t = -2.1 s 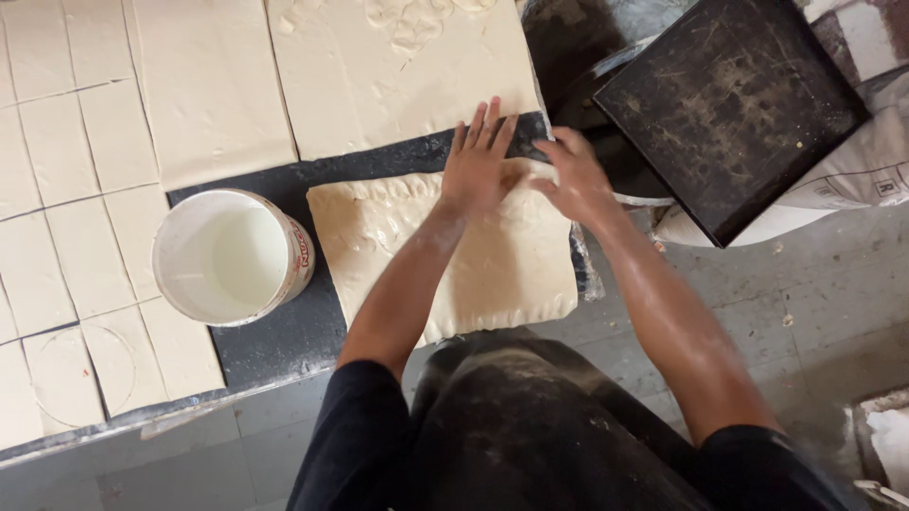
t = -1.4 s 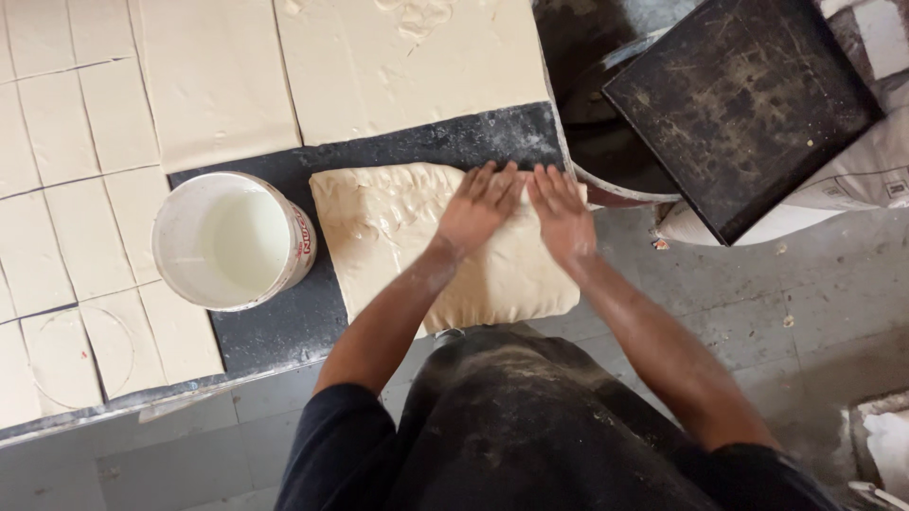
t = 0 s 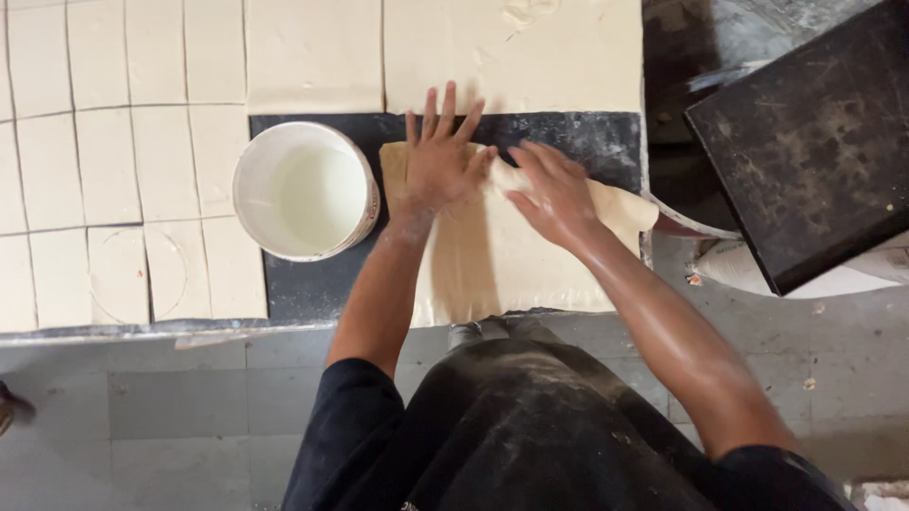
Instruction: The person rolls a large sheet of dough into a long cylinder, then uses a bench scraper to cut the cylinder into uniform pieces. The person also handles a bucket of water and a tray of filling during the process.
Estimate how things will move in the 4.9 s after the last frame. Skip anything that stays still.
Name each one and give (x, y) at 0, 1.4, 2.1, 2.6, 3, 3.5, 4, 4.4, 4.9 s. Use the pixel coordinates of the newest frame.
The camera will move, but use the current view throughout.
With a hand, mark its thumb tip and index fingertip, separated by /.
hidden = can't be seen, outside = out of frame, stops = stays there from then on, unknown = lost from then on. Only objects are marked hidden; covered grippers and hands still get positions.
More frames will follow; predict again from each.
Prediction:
dough sheet / rolled dough log: (504, 234) (509, 242) (510, 243) (508, 256) (508, 246) (512, 243) (501, 263) stops
white plastic bucket: (305, 192) (305, 192) (305, 192) (305, 192) (305, 192) (305, 192) (305, 192) (282, 178) (282, 167)
left hand: (495, 154)/(485, 105) (447, 210)/(435, 165) (427, 230)/(434, 194) (451, 260)/(461, 220) (429, 237)/(449, 201) (475, 250)/(473, 198) (368, 273)/(358, 269) (303, 222)/(292, 234) (332, 219)/(330, 227)
right hand: (511, 196)/(519, 153) (468, 216)/(467, 175) (498, 205)/(466, 179) (522, 237)/(496, 204) (522, 230)/(522, 190) (544, 235)/(559, 187) (536, 264)/(555, 228) (528, 257)/(549, 226) (531, 261)/(550, 219)

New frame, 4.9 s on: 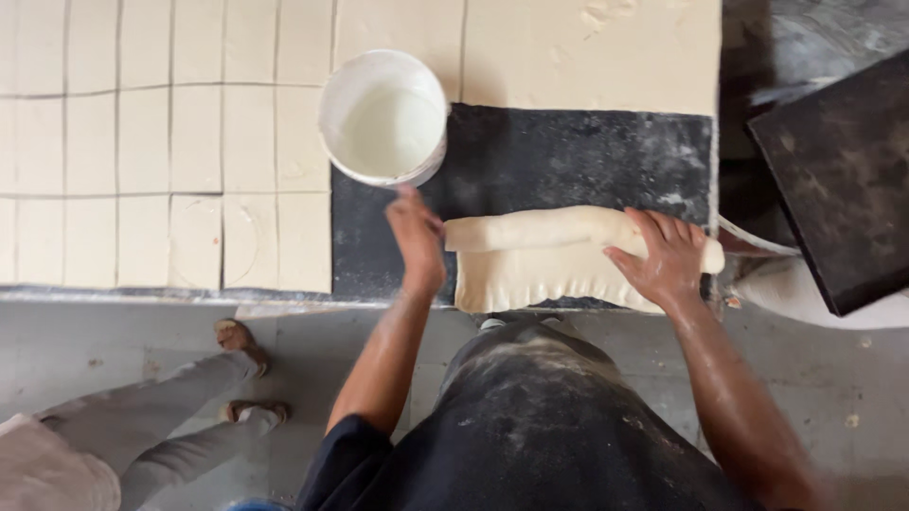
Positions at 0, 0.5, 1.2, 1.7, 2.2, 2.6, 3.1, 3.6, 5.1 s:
dough sheet / rolled dough log: (571, 246) (580, 265) (580, 275) (574, 227) (567, 275) (562, 210) (568, 276) (559, 218) (562, 253)
left hand: (424, 185)/(417, 194) (537, 283)/(555, 243) (493, 288)/(532, 250) (501, 260)/(512, 216) (531, 309)/(530, 264) (528, 192)/(519, 145) (602, 339)/(598, 280) (585, 208)/(570, 162) (478, 289)/(461, 240)
right hand: (606, 248)/(632, 207) (606, 288)/(608, 247) (635, 290)/(626, 249) (609, 265)/(614, 211) (570, 318)/(566, 275) (568, 182)/(585, 140) (615, 318)/(625, 278) (608, 195)/(614, 155) (636, 283)/(639, 221)

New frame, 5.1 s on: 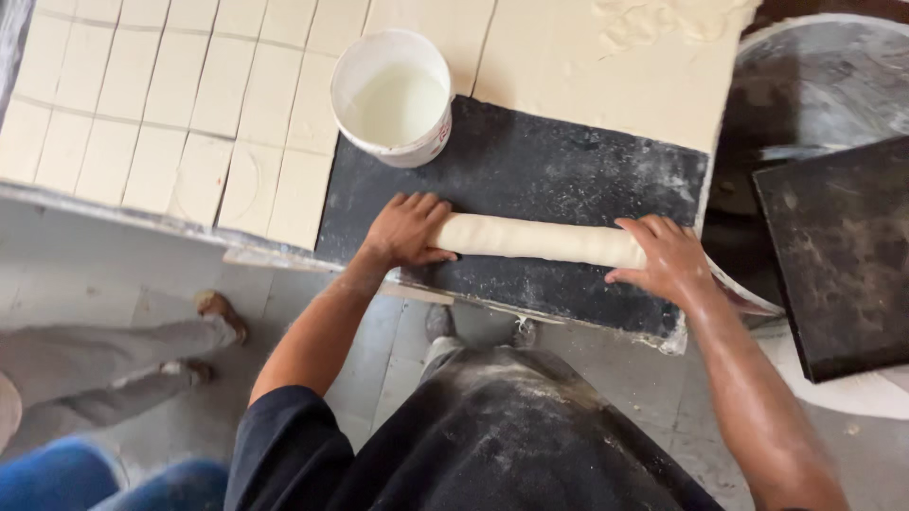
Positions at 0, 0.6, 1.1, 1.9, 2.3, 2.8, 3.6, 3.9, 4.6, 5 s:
dough sheet / rolled dough log: (540, 240) (507, 237) (496, 209) (508, 186) (499, 239) (512, 190) (508, 199) (497, 233) (496, 247) (493, 224)
left hand: (451, 259)/(444, 210) (398, 240)/(400, 200) (472, 173)/(477, 134) (475, 179)/(468, 131) (458, 267)/(450, 215) (494, 171)/(482, 122) (471, 192)/(462, 141) (452, 252)/(456, 203) (431, 260)/(413, 202) (419, 221)/(412, 179)
right hand: (607, 282)/(620, 223) (602, 290)/(607, 239) (479, 177)/(496, 141) (530, 157)/(564, 117) (518, 281)/(540, 240) (587, 159)/(617, 132) (550, 177)/(592, 136) (531, 251)/(546, 210) (436, 271)/(442, 222) (429, 231)/(435, 185)

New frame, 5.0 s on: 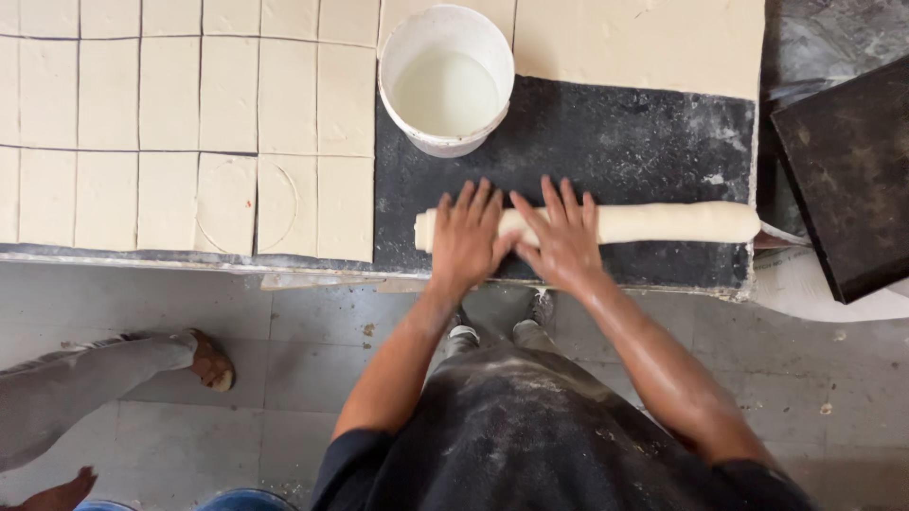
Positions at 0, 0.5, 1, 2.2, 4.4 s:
dough sheet / rolled dough log: (591, 224) (594, 245) (586, 240) (570, 241) (578, 242)
white plastic bucket: (446, 80) (446, 80) (446, 80) (471, 44) outside
left hand: (514, 232)/(496, 191) (456, 256)/(437, 222) (433, 247)/(414, 217) (447, 252)/(420, 220) (449, 255)/(418, 227)
right hand: (515, 242)/(518, 193) (509, 247)/(518, 205) (520, 251)/(528, 212) (515, 101)/(530, 70) outside

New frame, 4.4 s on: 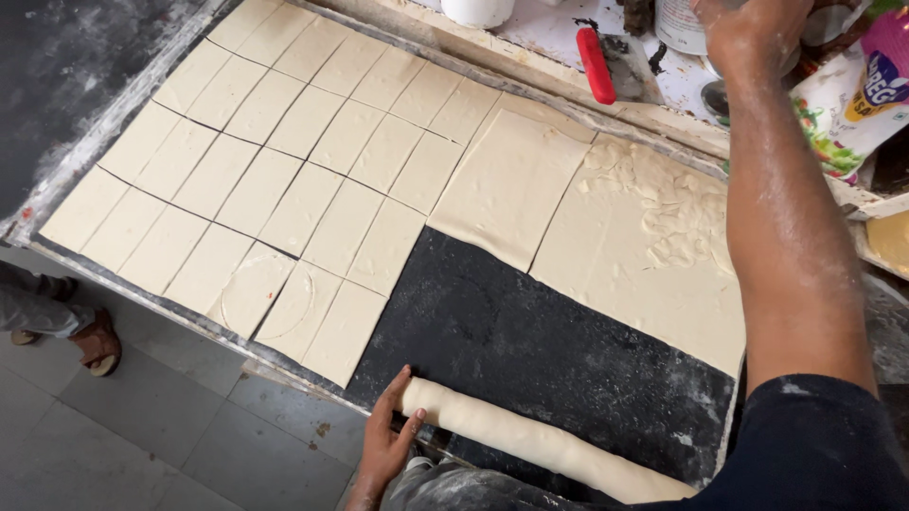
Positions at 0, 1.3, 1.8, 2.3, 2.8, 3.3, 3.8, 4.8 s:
dough sheet / rolled dough log: (543, 444) (585, 434) (596, 376) (582, 417) (589, 384) (601, 368) (581, 419) (569, 415)
left hand: (423, 409)/(406, 371) (524, 439)/(514, 377) (541, 333)/(536, 293) (555, 429)/(552, 376) (548, 377)/(549, 338) (546, 327)/(528, 279) (502, 441)/(503, 388) (515, 397)/(502, 345)
right hand: (703, 6)/outside (539, 452)/(574, 415) (563, 341)/(586, 317) (569, 439)/(605, 402) (599, 403)/(620, 371) (662, 361)/(701, 335) (608, 483)/(637, 447) (584, 432)/(611, 397)

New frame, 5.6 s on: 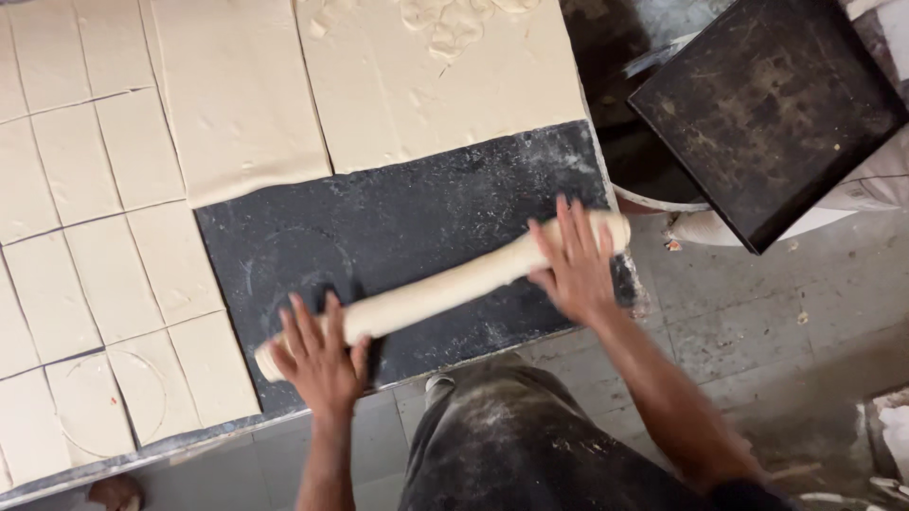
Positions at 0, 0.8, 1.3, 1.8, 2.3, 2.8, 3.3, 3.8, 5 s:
dough sheet / rolled dough log: (447, 290) (439, 291) (420, 296) (399, 300) (380, 291) (407, 287) (379, 278) (409, 293) (349, 327)
red-handled bench scraper: hidden hidden hidden outside outside (47, 299) (390, 357) (427, 376) outside
left hand: (362, 328)/(325, 290) (266, 387)/(242, 349) (229, 383)/(226, 345) (239, 372)/(237, 334) (235, 368)/(252, 334) (204, 363)/(243, 323) (189, 366)/(229, 321) (209, 362)/(246, 319) (227, 450)/(257, 435)
right hand: (532, 261)/(533, 212) (533, 286)/(548, 246) (412, 314)/(418, 268) (125, 34)/outside outside (209, 269)/(184, 290) (415, 358)/(428, 337) (433, 369)/(451, 358) (357, 493)/outside

